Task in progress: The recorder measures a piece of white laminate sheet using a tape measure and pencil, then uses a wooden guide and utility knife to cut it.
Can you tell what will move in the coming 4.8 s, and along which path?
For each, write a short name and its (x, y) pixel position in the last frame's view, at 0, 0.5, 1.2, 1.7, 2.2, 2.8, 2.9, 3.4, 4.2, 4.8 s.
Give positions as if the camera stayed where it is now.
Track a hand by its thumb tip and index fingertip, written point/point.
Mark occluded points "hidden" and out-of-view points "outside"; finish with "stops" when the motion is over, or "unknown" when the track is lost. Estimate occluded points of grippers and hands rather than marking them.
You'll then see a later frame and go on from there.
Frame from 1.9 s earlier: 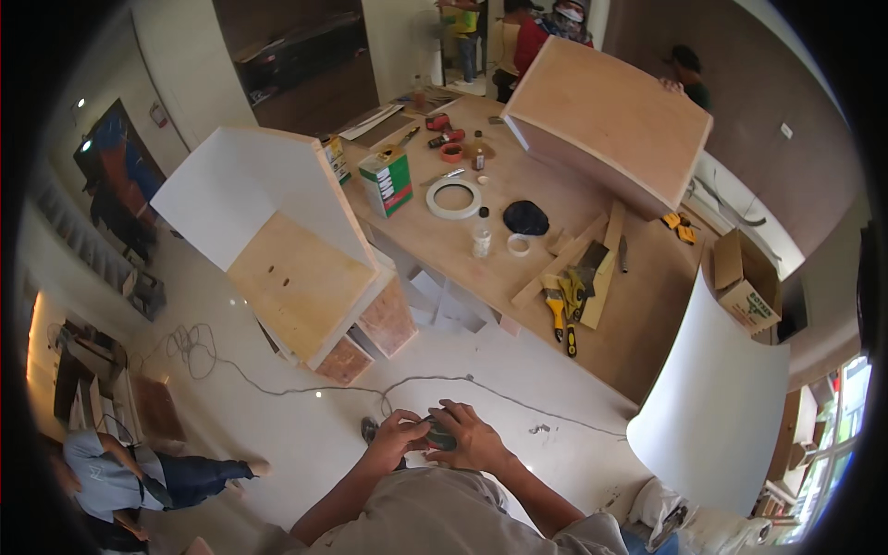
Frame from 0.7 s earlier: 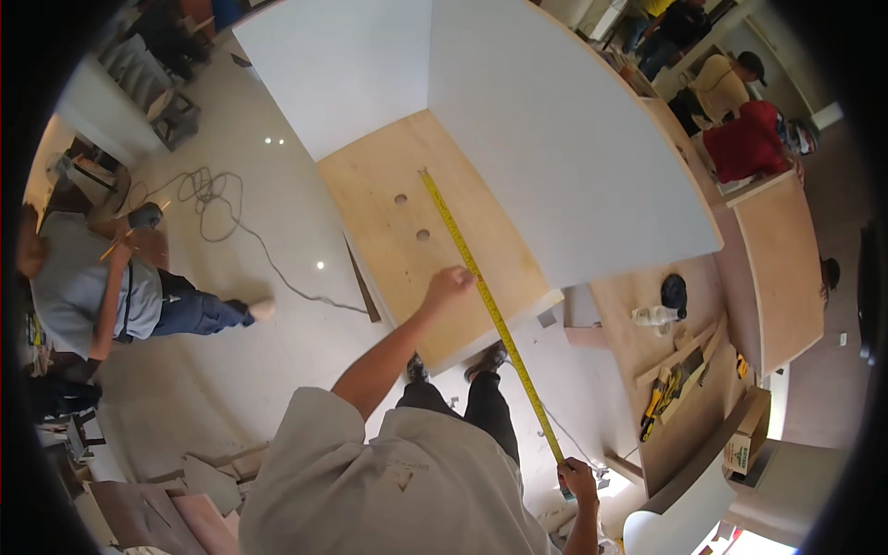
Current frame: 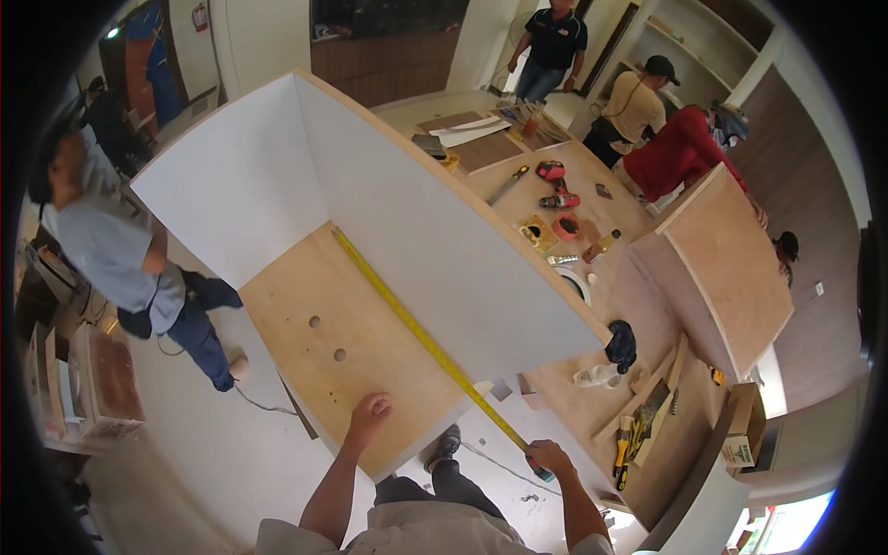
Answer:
green tape measure with yellow blade: (542, 469) (537, 458) (586, 271) (586, 250) (584, 252) (583, 250) (583, 250) (581, 252) (583, 255) (588, 264)
left hand: (390, 407)/(387, 395) (396, 406)/(393, 393) (412, 245)/(406, 229) (405, 232)/(399, 215) (403, 236)/(396, 219) (403, 237)/(396, 220) (403, 238)/(395, 221) (402, 239)/(395, 222) (403, 239)/(396, 222) (413, 237)/(406, 220)
right hand: (529, 453)/(528, 454) (523, 435)/(523, 441) (570, 245)/(571, 251) (569, 221)/(569, 226) (567, 224)/(568, 230) (566, 222)/(567, 229) (567, 223)/(567, 229) (563, 225)/(564, 231) (565, 227)/(565, 233) (570, 236)/(572, 244)

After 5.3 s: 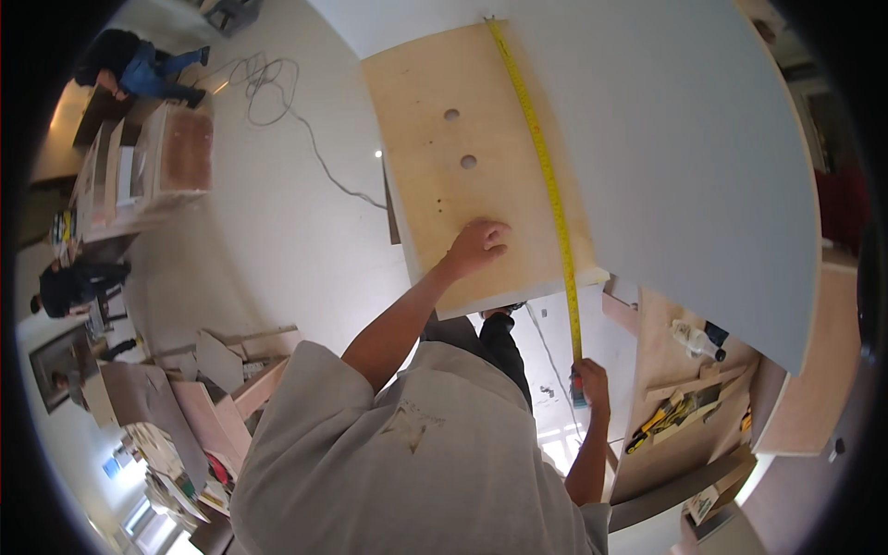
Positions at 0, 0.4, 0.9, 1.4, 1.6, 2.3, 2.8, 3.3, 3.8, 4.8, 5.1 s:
green tape measure with yellow blade: (579, 388) (545, 404) (494, 339) (593, 318) (603, 309) (669, 317) (705, 358) (741, 317) (755, 274) (745, 266) (740, 255)
large white laminate sheet: (645, 538) (645, 538) (645, 538) (645, 538) (645, 538) (645, 538) (645, 538) (645, 538) (770, 218) (733, 205) (739, 206)
left hand: (504, 245)/(506, 228) (507, 224)/(510, 232) (437, 329)/(437, 317) (478, 315)/(476, 306) (498, 318)/(492, 307) (570, 363)/(557, 350) (649, 359)/(643, 345) (722, 321)/(716, 307) (725, 204)/(725, 182) (683, 206)/(684, 183) (709, 213)/(720, 189)
right hand: (577, 362)/(573, 368) (541, 379)/(537, 386) (468, 327)/(476, 320) (572, 310)/(584, 293) (583, 290)/(589, 292) (659, 318)/(662, 305) (696, 352)/(699, 349) (736, 308)/(733, 299) (753, 267)/(750, 256) (744, 250)/(735, 253) (742, 239)/(733, 243)

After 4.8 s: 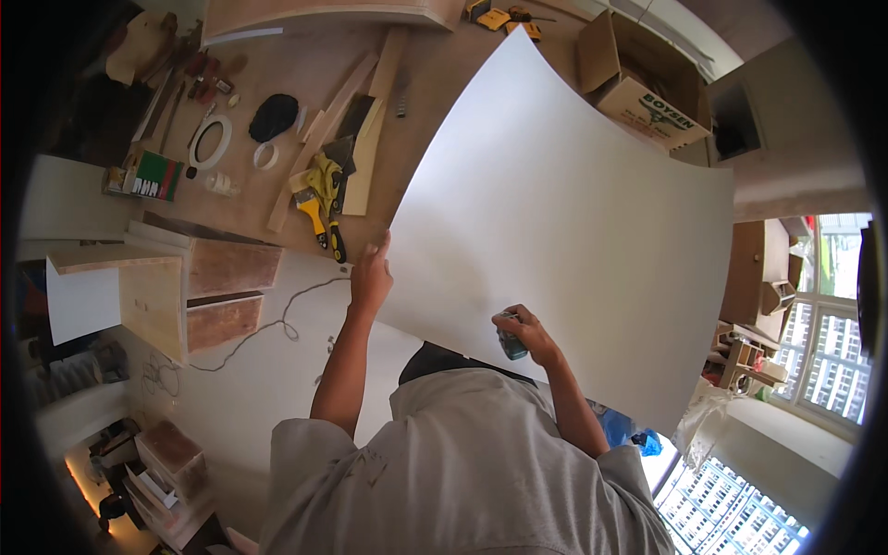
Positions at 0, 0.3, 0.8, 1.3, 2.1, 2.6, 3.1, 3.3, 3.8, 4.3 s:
green tape measure with yellow blade: (511, 339) (486, 324) (479, 323) (470, 326) (409, 316) (393, 293) (377, 304) (374, 300) (367, 312) (363, 313)
left hand: (385, 259)/(387, 228) (389, 271)/(400, 233) (496, 341)/(466, 279) (472, 349)/(473, 302) (419, 335)/(389, 284) (406, 307)/(381, 270) (394, 327)/(369, 291) (393, 324)/(365, 292) (390, 342)/(363, 310) (387, 349)/(361, 318)
right hand: (497, 316)/(501, 317) (488, 299)/(479, 305) (475, 320)/(481, 296) (474, 308)/(485, 301) (488, 182)/(487, 188) (449, 161)/(443, 169) (485, 80)/(484, 89) (483, 78)/(484, 88) (479, 69)/(490, 73) (485, 71)/(487, 79)

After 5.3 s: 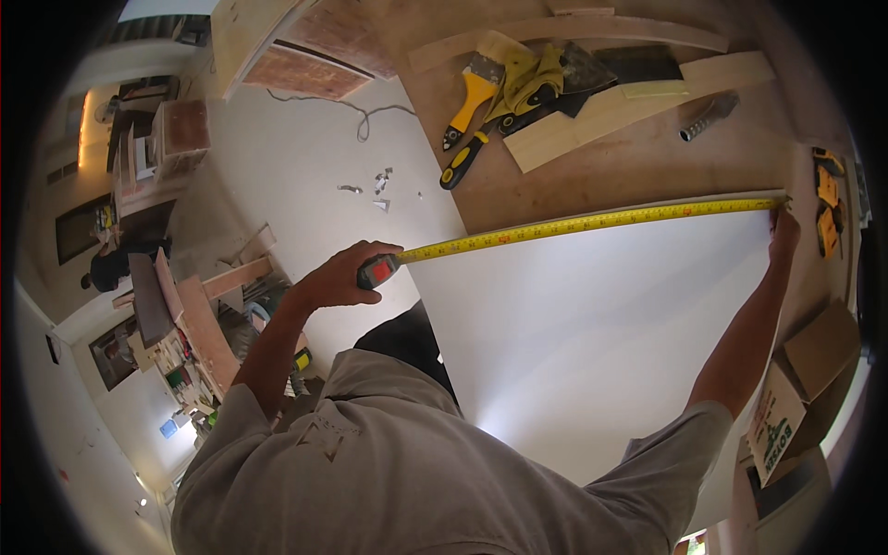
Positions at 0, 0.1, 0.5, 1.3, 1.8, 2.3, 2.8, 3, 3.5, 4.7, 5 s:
green tape measure with yellow blade: (377, 271) (376, 271) (367, 283) (355, 334) (384, 366) (355, 367) (429, 402) (444, 427) (483, 460) (551, 453) (625, 440)
large white laminate sheet: (597, 340) (597, 340) (597, 340) (597, 340) (597, 340) (597, 340) (597, 340) (597, 340) (631, 346) (633, 318) (621, 307)
left hand: (376, 298)/(398, 248) (374, 298)/(396, 247) (365, 314)/(372, 244) (357, 369)/(372, 284) (387, 423)/(397, 333) (356, 415)/(356, 340) (430, 429)/(426, 367) (443, 447)/(449, 392) (444, 266)/(486, 252) (637, 136)/(676, 120) (598, 121)/(625, 103)
right hand: (779, 198)/(774, 209) (778, 196)/(773, 207) (758, 196)/(759, 205) (761, 221)/(750, 209) (655, 292)/(639, 279) (519, 324)/(503, 314) (425, 384)/(423, 365) (434, 414)/(436, 388) (518, 450)/(506, 441) (584, 431)/(573, 429) (658, 412)/(646, 413)

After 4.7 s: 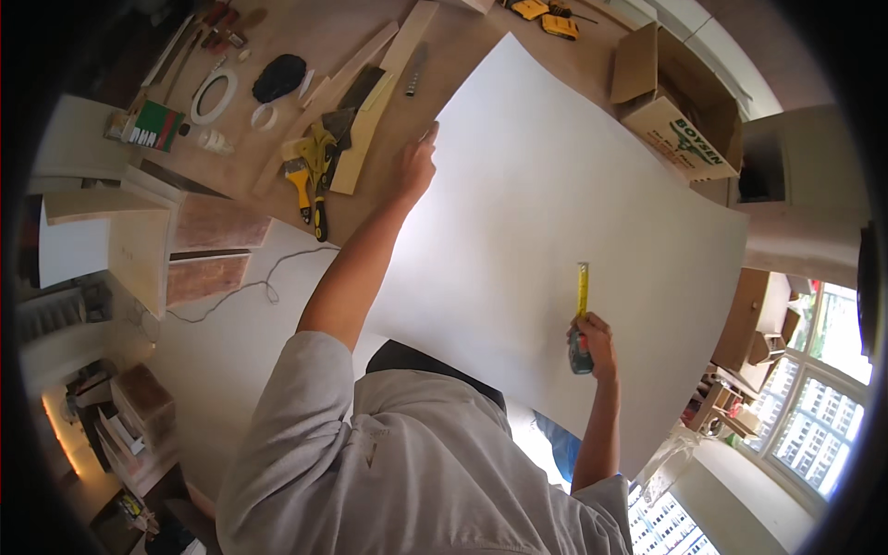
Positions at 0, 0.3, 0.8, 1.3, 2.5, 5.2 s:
green tape measure with yellow blade: (580, 351) (612, 294) (593, 195) (546, 104) (544, 91) (664, 178)
large white laminate sheet: (548, 243) (536, 245) (533, 230) (530, 230) (520, 240) (520, 240)
left hand: (430, 151)/(439, 122) (408, 165)/(412, 142) (453, 107)/(450, 90) (482, 87)/(478, 71) (474, 81)/(474, 66) (467, 76)/(466, 47)
right hand: (580, 317)/(574, 324) (607, 258)/(602, 268) (582, 166)/(577, 171) (535, 86)/(533, 85) (516, 82)/(521, 73) (714, 157)/(726, 152)

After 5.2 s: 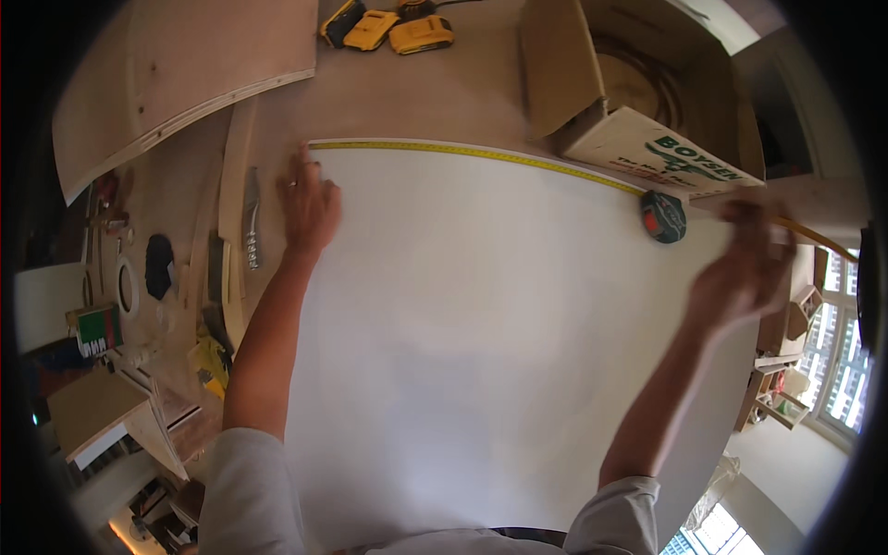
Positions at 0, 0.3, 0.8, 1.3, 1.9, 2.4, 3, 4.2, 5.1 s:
green tape measure with yellow blade: (663, 216) (670, 217) (672, 219) (669, 218) (668, 219) (666, 216) (667, 218) (676, 214) (615, 329)
yellow pencil: (812, 236) (608, 184) (594, 242) (577, 199) (566, 200) (561, 196) (563, 198) (667, 234) (624, 307)
left hand: (331, 178)/(308, 141) (330, 177)/(312, 140) (329, 179)/(313, 141) (326, 179)/(310, 138) (326, 180)/(308, 139) (325, 180)/(308, 139) (326, 180)/(308, 139) (326, 175)/(311, 136) (289, 229)/(303, 209)
right hand: (757, 219)/(776, 200) (615, 233)/(621, 217) (641, 207)/(623, 214) (570, 186)/(574, 191) (552, 183)/(557, 177) (551, 180)/(555, 175) (551, 181)/(555, 176) (649, 204)/(638, 224) (604, 323)/(626, 285)

